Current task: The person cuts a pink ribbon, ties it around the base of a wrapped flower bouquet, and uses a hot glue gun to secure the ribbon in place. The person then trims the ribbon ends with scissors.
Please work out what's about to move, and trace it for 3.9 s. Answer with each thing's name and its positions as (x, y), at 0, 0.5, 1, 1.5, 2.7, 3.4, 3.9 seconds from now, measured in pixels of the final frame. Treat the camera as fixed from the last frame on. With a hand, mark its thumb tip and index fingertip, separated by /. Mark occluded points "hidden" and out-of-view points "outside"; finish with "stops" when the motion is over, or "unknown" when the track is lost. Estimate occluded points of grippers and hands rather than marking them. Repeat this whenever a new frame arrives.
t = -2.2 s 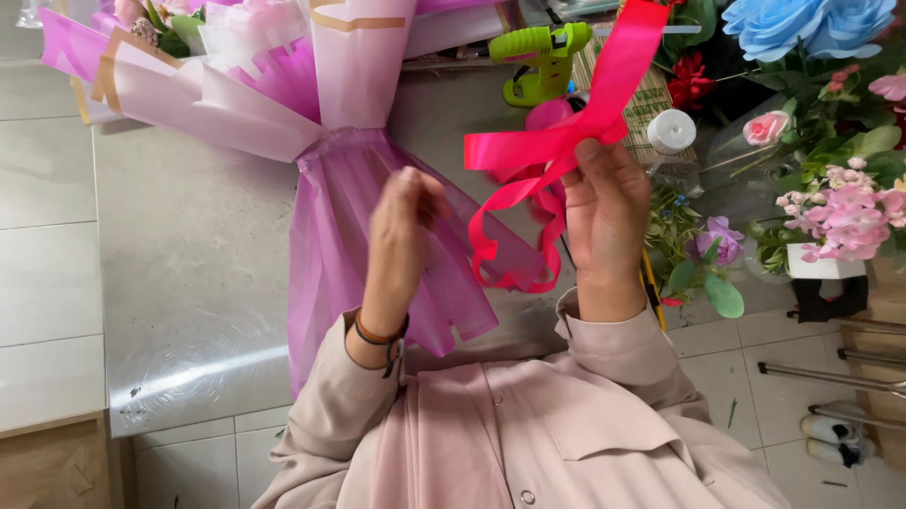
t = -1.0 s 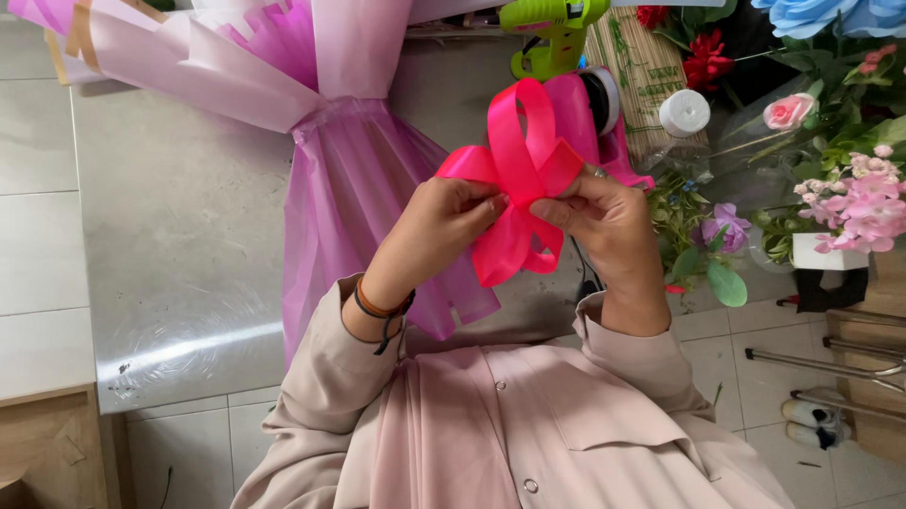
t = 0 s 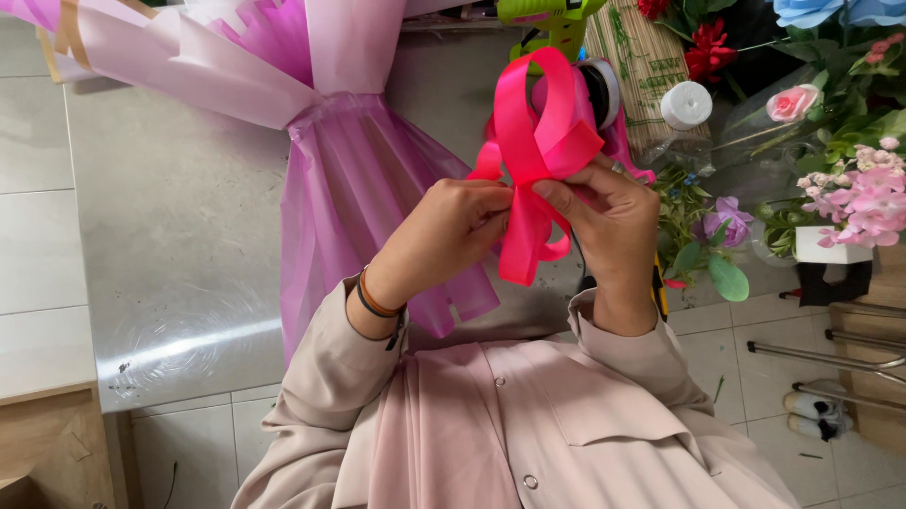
pink ribbon bow: (535, 167) (549, 139) (583, 263) (600, 202) (529, 151) (499, 161) (438, 145)
left hand: (511, 213)/(502, 232) (460, 164)/(467, 125) (523, 202)/(527, 145) (547, 204)/(546, 194) (448, 130)/(462, 120) (444, 152)/(455, 148) (381, 123)/(383, 120)
right hand: (534, 188)/(544, 181) (553, 176)/(570, 163) (586, 247)/(594, 246) (575, 224)/(586, 177) (577, 221)/(546, 206) (580, 254)/(566, 233) (537, 299)/(536, 290)

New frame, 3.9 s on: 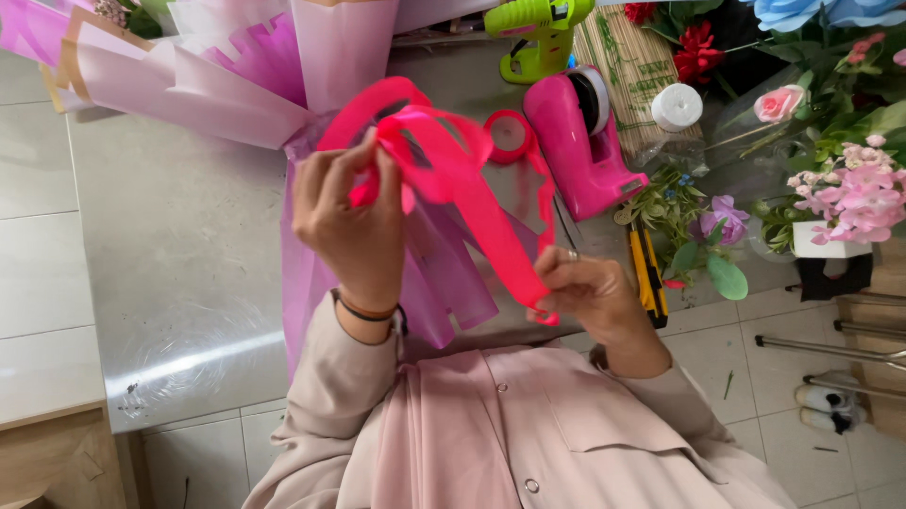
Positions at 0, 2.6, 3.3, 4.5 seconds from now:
pink ribbon bow: (432, 163) (477, 3) outside outside
black-handled scissors: (569, 238) (610, 255) (583, 180) (561, 248)
left hand: (374, 144)/(376, 141) outside outside outside
right hand: (536, 309)/(534, 299) (602, 289)/(613, 252) (618, 201)/(605, 153) (562, 275)/(575, 253)

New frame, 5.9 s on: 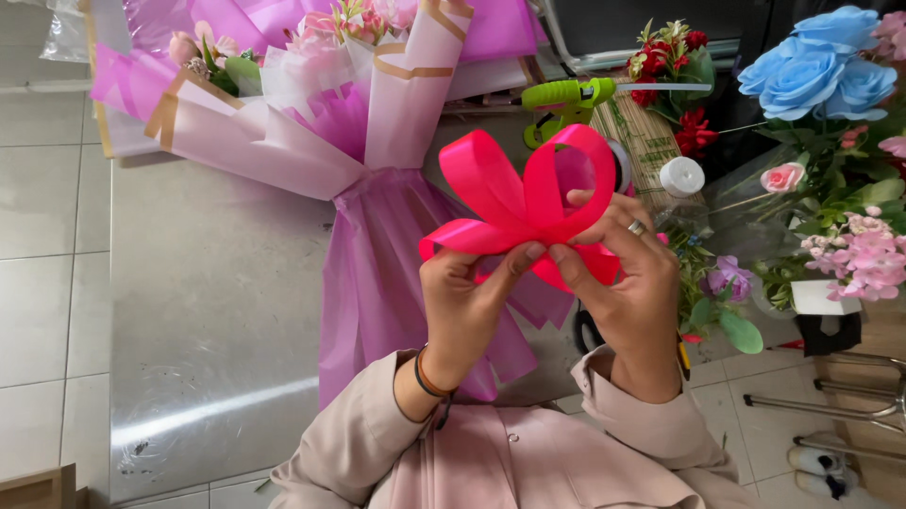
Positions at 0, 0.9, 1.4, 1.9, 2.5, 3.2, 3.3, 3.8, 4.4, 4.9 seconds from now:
pink ribbon bow: (535, 215) (512, 233) (499, 230) (508, 235) (518, 226) (491, 222) (489, 219) (526, 202) (561, 240) (550, 252)
left hand: (545, 249)/(529, 244) (549, 253)/(522, 277) (531, 260)/(519, 248) (538, 264)/(535, 248) (535, 255)/(522, 264) (520, 242)/(512, 244) (510, 242)/(503, 243) (539, 310)/(510, 331) (518, 242)/(493, 267) (483, 276)/(490, 284)
right hand: (548, 245)/(563, 242) (544, 243)/(547, 246) (542, 244)/(548, 249) (549, 236)/(557, 245) (544, 251)/(551, 257) (509, 244)/(515, 241) (512, 241)/(516, 241) (546, 206)/(548, 216) (543, 257)/(549, 244) (556, 233)/(562, 225)

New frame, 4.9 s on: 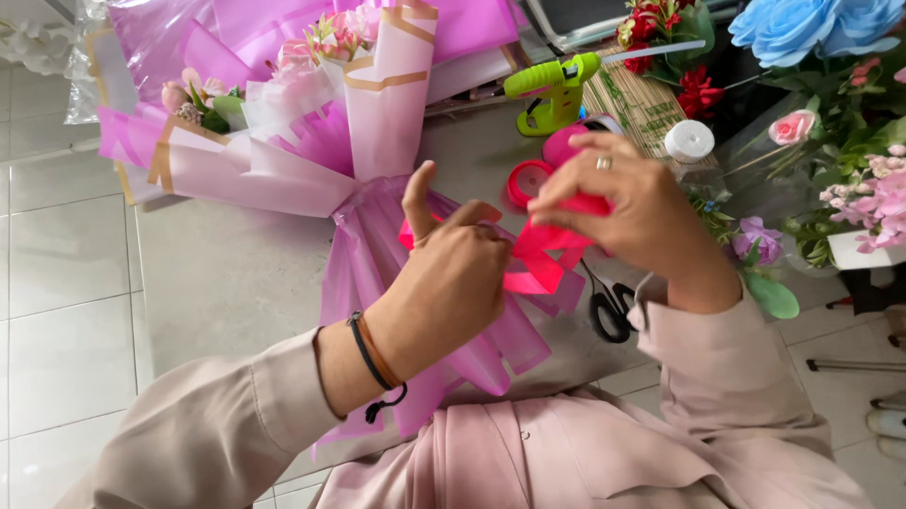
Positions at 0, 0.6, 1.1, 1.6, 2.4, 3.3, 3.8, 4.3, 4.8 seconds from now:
pink ribbon bow: (535, 243) (491, 213) (528, 136) (396, 95) (552, 157) (488, 110) (484, 121) (515, 153) (547, 242)
pink ribbon strip: hidden hidden (563, 212) (563, 212) (563, 212) (563, 212) (533, 210) (532, 225) (568, 128)
left hand: (474, 275)/(483, 282) (465, 226)/(459, 253) (488, 163)/(486, 197) (375, 110)/(382, 124) (500, 178)/(508, 182) (432, 128)/(445, 141) (430, 138)/(443, 152) (455, 163)/(464, 168) (488, 195)/(488, 210)
right hand: (536, 224)/(541, 215) (516, 220)/(554, 162) (500, 257)/(485, 268) (573, 243)/(587, 233) (620, 184)/(593, 150) (575, 217)/(588, 245) (548, 229)/(556, 227) (531, 270)/(534, 257) (593, 22)/(619, 11)

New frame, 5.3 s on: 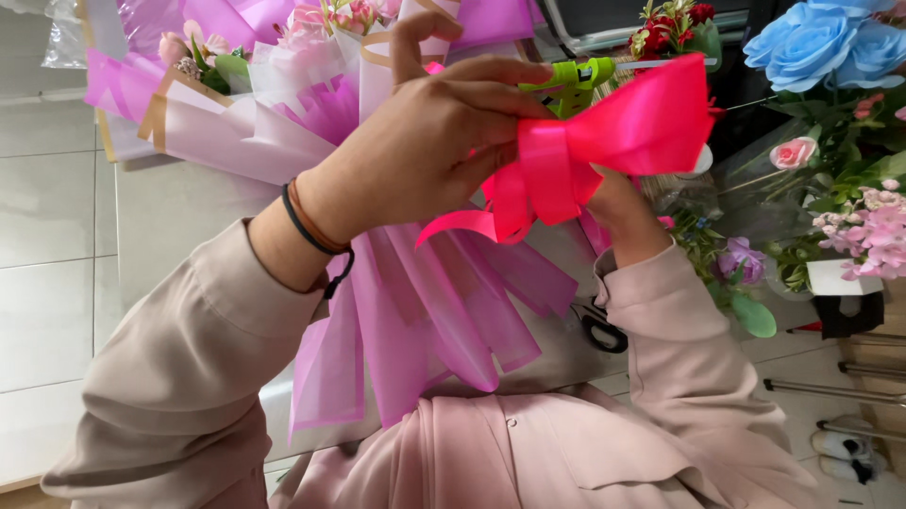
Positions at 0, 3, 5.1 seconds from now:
black-handled scissors: (597, 325) (631, 331) (560, 243)
right hand: (545, 131)/(532, 119) (639, 361)/(640, 327) (578, 288)/(588, 233)

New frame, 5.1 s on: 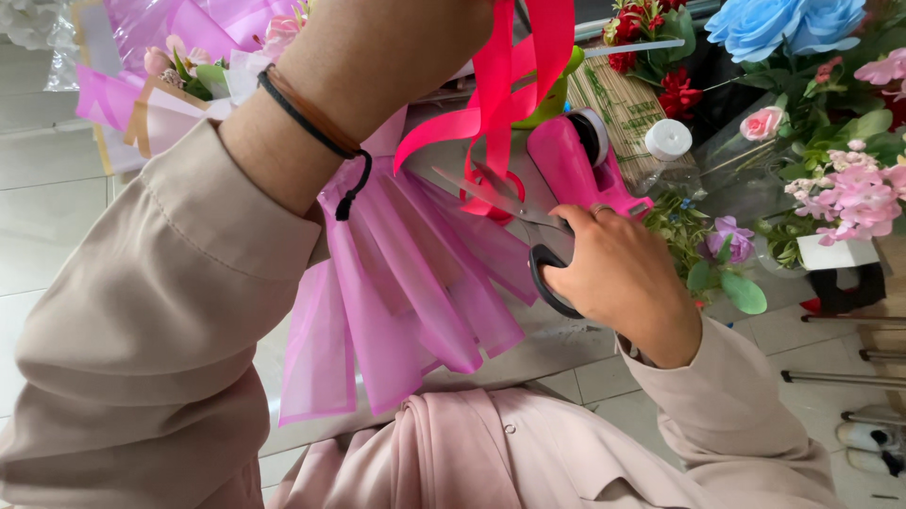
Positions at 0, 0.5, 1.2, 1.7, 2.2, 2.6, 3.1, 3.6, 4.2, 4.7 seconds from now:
pink ribbon bow: hidden hidden (488, 12) (490, 45) (543, 126) (541, 115) (527, 46) (436, 48) (427, 57) (442, 54)
black-handled scissors: (527, 223) (532, 226) (607, 285) (594, 306) (587, 312) (577, 320) stops
pink ribbon strip: hidden hidden (461, 121) (477, 111) (522, 153) (527, 180) (509, 149) (486, 120) (484, 122) (489, 132)
right hand: (549, 267)/(558, 214) (561, 257)/(555, 218) (597, 316)/(614, 291) (595, 328)/(611, 306) (524, 189)/(545, 177) (537, 221)/(537, 234) (520, 210)/(514, 219) (547, 225)/(533, 226) (540, 227)/(534, 231) (542, 235)/(546, 231)

